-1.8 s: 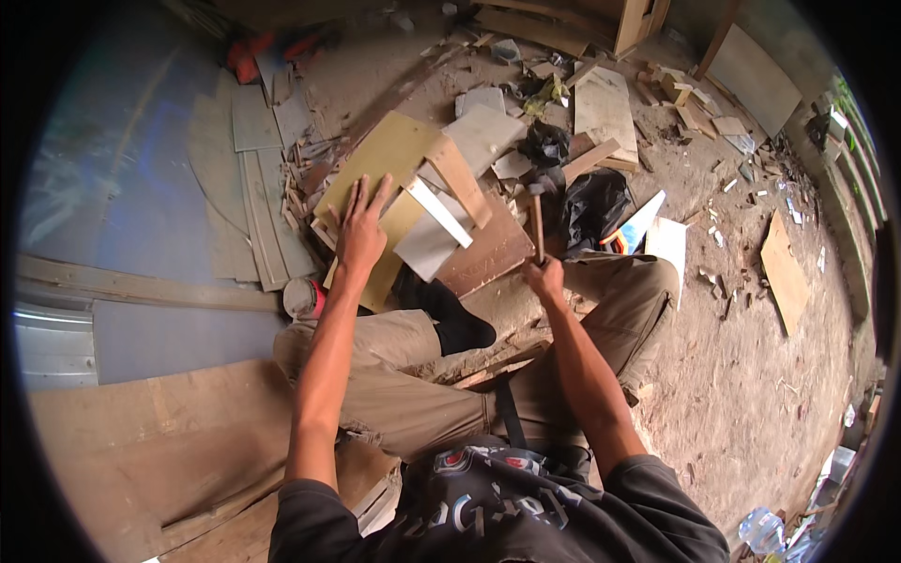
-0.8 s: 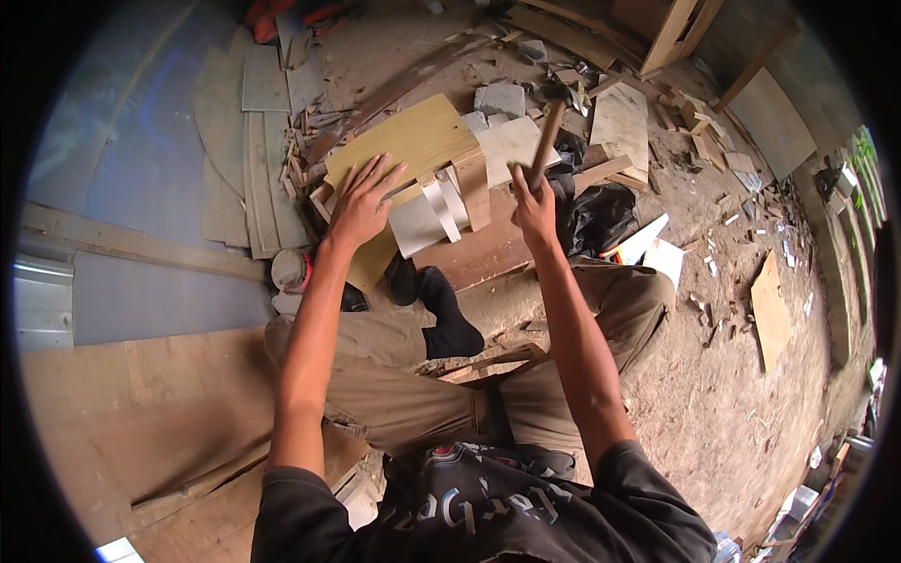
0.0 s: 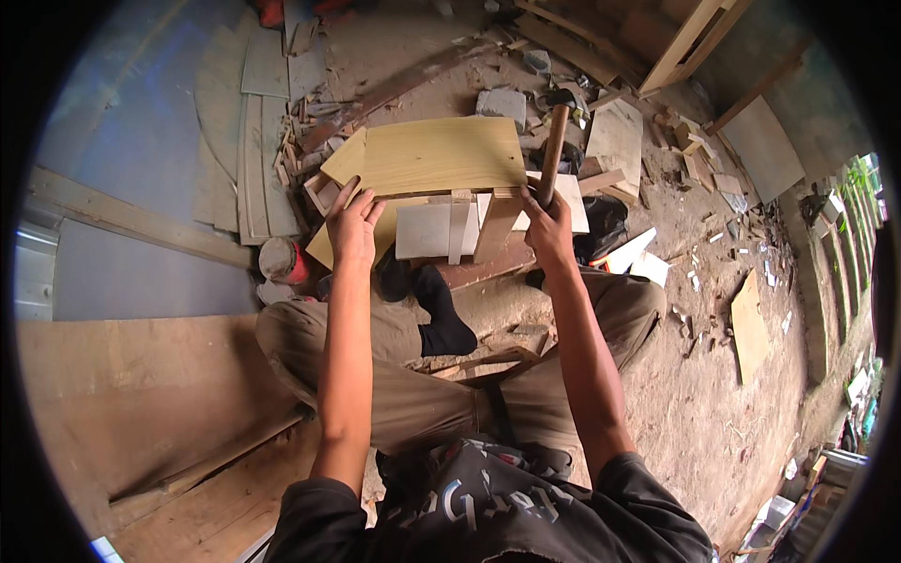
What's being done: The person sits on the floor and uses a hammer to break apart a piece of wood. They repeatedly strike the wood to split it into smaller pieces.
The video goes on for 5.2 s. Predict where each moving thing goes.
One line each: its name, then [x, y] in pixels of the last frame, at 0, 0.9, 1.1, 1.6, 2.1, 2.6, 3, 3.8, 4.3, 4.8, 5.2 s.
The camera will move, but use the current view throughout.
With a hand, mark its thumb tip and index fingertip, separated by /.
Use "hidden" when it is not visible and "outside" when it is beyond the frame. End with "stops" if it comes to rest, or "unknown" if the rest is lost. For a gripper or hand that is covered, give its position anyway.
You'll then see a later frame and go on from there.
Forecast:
claw hammer with wooden handle: [552, 158] [596, 224] [603, 219] [597, 228] [583, 233] [603, 233] [580, 234] [539, 237] [556, 235] [552, 237] [549, 238]
wooden frame of panels and slats: [453, 197] [451, 213] [459, 189] [462, 182] [459, 178] [484, 210] [475, 241] [468, 237] [475, 236] stops
left hand: [369, 193]/[361, 176] [442, 233]/[435, 239] [447, 198]/[440, 193] [452, 177]/[446, 173] [440, 176]/[444, 187] [462, 198]/[464, 215] [457, 242]/[462, 260] [465, 232]/[457, 247] [464, 239]/[463, 252] [475, 240]/[475, 246] [475, 237]/[478, 246]
right hand: [524, 188]/[524, 183] [569, 249]/[568, 251] [576, 246]/[575, 247] [572, 255]/[572, 256] [557, 266]/[559, 262] [580, 246]/[573, 261] [558, 251]/[554, 270] [530, 261]/[538, 277] [540, 255]/[543, 273] [525, 274]/[549, 278] [525, 276]/[549, 277]

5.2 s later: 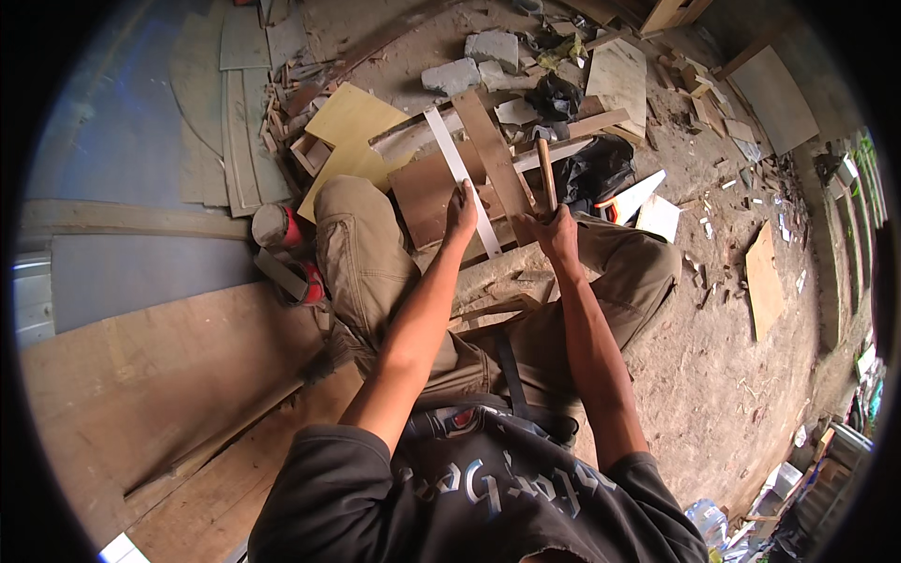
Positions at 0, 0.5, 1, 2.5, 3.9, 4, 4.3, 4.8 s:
claw hammer with wooden handle: [546, 176] [545, 178] [529, 176] [549, 167] [494, 194] [492, 197] [496, 194] [520, 184]
wooden frame of panels and slats: [473, 179] [476, 173] [455, 182] [450, 180] stops
left hand: [466, 180]/[472, 189] [435, 174]/[453, 174] [442, 182]/[447, 189] [438, 177]/[437, 186] [432, 178]/[440, 183] stops
right hand: [523, 218]/[550, 218] [519, 217]/[546, 222] [518, 213]/[541, 221] [542, 195]/[547, 212] [503, 218]/[504, 244] [503, 219]/[505, 245] [508, 218]/[512, 241] [515, 220]/[525, 235]

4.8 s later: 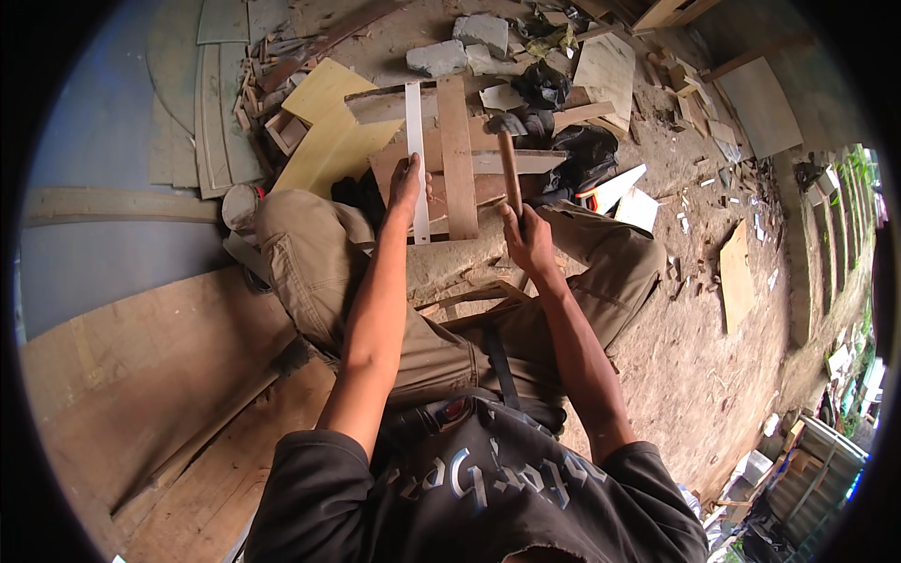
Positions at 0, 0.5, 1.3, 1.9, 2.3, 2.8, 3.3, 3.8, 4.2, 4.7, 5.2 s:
claw hammer with wooden handle: [511, 172] [481, 181] [482, 187] [479, 187] [501, 179] [495, 173] [499, 177] [501, 179] [495, 180] [499, 179] [503, 178]
wooden frame of panels and slats: [438, 159] [438, 160] [437, 160] [439, 161] [438, 163] [437, 164] [439, 167] [442, 169] [432, 171] [437, 174] [443, 178]
left hand: [417, 154]/[423, 164] [419, 155]/[424, 164] [418, 158]/[425, 164] [420, 158]/[427, 165] [418, 160]/[428, 168] [410, 161]/[426, 167] [398, 161]/[419, 165] [407, 162]/[429, 162] [397, 162]/[419, 160] [407, 156]/[426, 159] [420, 161]/[430, 167]
right hand: [505, 208]/[514, 223] [486, 223]/[498, 226] [484, 219]/[497, 225] [481, 221]/[496, 229] [488, 216]/[508, 227] [468, 221]/[497, 219] [470, 224]/[500, 222] [476, 225]/[503, 222] [472, 229]/[500, 222] [477, 225]/[505, 223] [477, 222]/[504, 223]

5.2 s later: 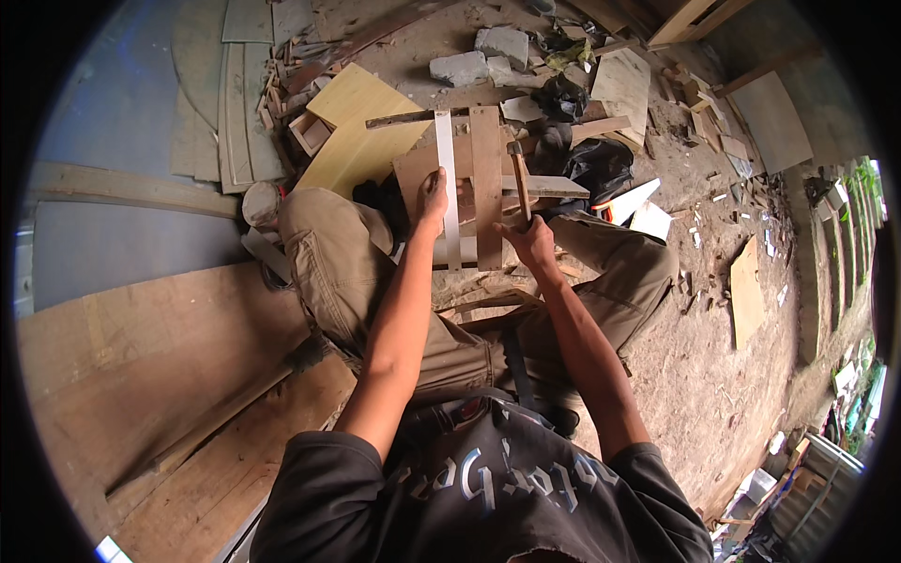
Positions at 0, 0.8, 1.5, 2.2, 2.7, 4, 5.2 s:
claw hammer with wooden handle: [522, 186] [587, 175] [592, 181] [589, 165] [539, 141] [627, 191] hidden
wooden frame of panels and slats: [466, 183] [467, 158] [472, 150] [464, 146] [464, 144] [486, 147] [504, 131]
left hand: [443, 166]/[452, 173] [410, 128]/[447, 153] [441, 158]/[464, 164] [321, 159]/[339, 152] [374, 104]/[371, 102] [534, 108]/[510, 61] [523, 63]/[519, 51]
right hand: [497, 228]/[523, 230] [547, 198]/[558, 214] [557, 196]/[563, 216] [564, 186]/[558, 203] [558, 191]/[562, 171] [617, 205]/[618, 207] [549, 78]/[551, 78]

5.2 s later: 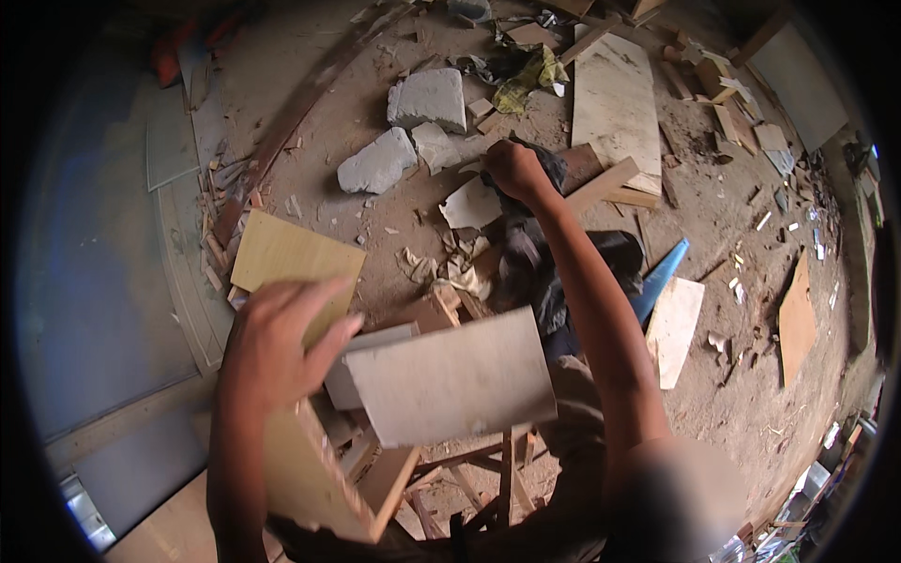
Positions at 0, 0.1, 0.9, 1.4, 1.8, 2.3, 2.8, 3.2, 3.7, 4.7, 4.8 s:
wooden frame of panels and slats: [380, 415] [385, 414] [357, 419] stops
long narrow wood strip: [563, 62] [544, 62] [508, 76] [628, 52] hidden hidden hidden hidden hidden outside outside
left hand: [347, 325]/[337, 282] [334, 321]/[325, 282] [335, 312]/[336, 280] [238, 387]/[240, 359] outside/[315, 552] outside unknown
right hand: [486, 161]/[492, 154] [480, 151]/[484, 136] [467, 145]/[450, 130] [686, 43]/[712, 10] unknown

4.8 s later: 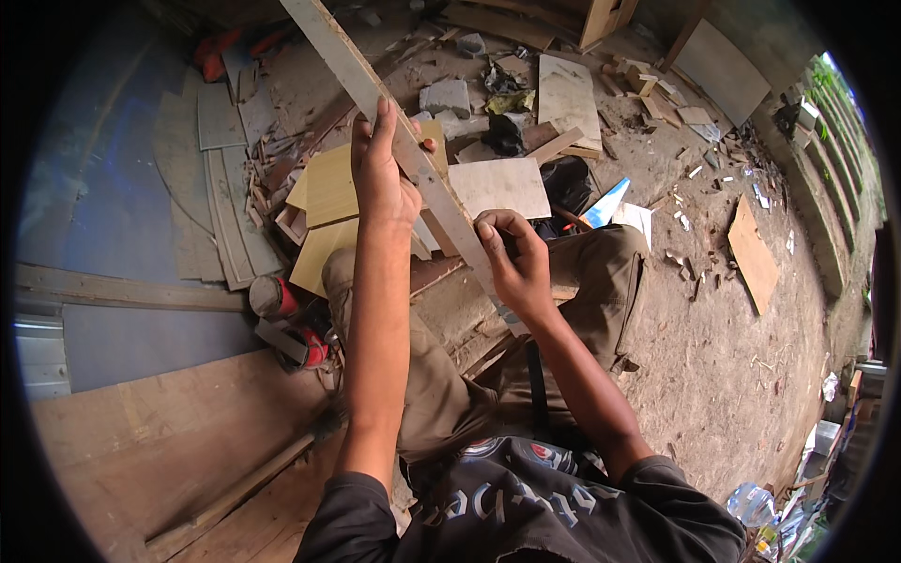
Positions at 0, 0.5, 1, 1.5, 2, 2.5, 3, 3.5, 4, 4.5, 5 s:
claw hammer with wooden handle: [572, 217] [572, 217] [565, 219] [553, 211] [567, 120] [437, 434] [428, 483] [466, 452] [450, 487] [399, 493] [417, 499]
long narrow wood strip: [403, 145] [420, 168] [373, 140] [335, 199] [280, 317] [259, 371] [293, 421] [294, 423] [295, 433] [304, 418] [300, 426]
left hand: [385, 101]/[389, 108] [420, 160]/[428, 161] [434, 192]/[410, 178] [399, 226]/[381, 223] [279, 323]/[293, 298] [255, 377]/[271, 350] [270, 417]/[285, 387] [239, 414]/[254, 389] [241, 423]/[255, 393] [249, 405]/[271, 368] [280, 399]/[288, 394]
right hand: [485, 229]/[483, 226] [502, 235]/[499, 232] [575, 231]/[583, 229] [550, 221]/[557, 230] [569, 144]/[558, 158] [478, 430]/[475, 433] [476, 459]/[470, 462] [475, 444]/[475, 419] [449, 405]/[460, 432] [340, 437]/[385, 450] [379, 454]/[421, 465]

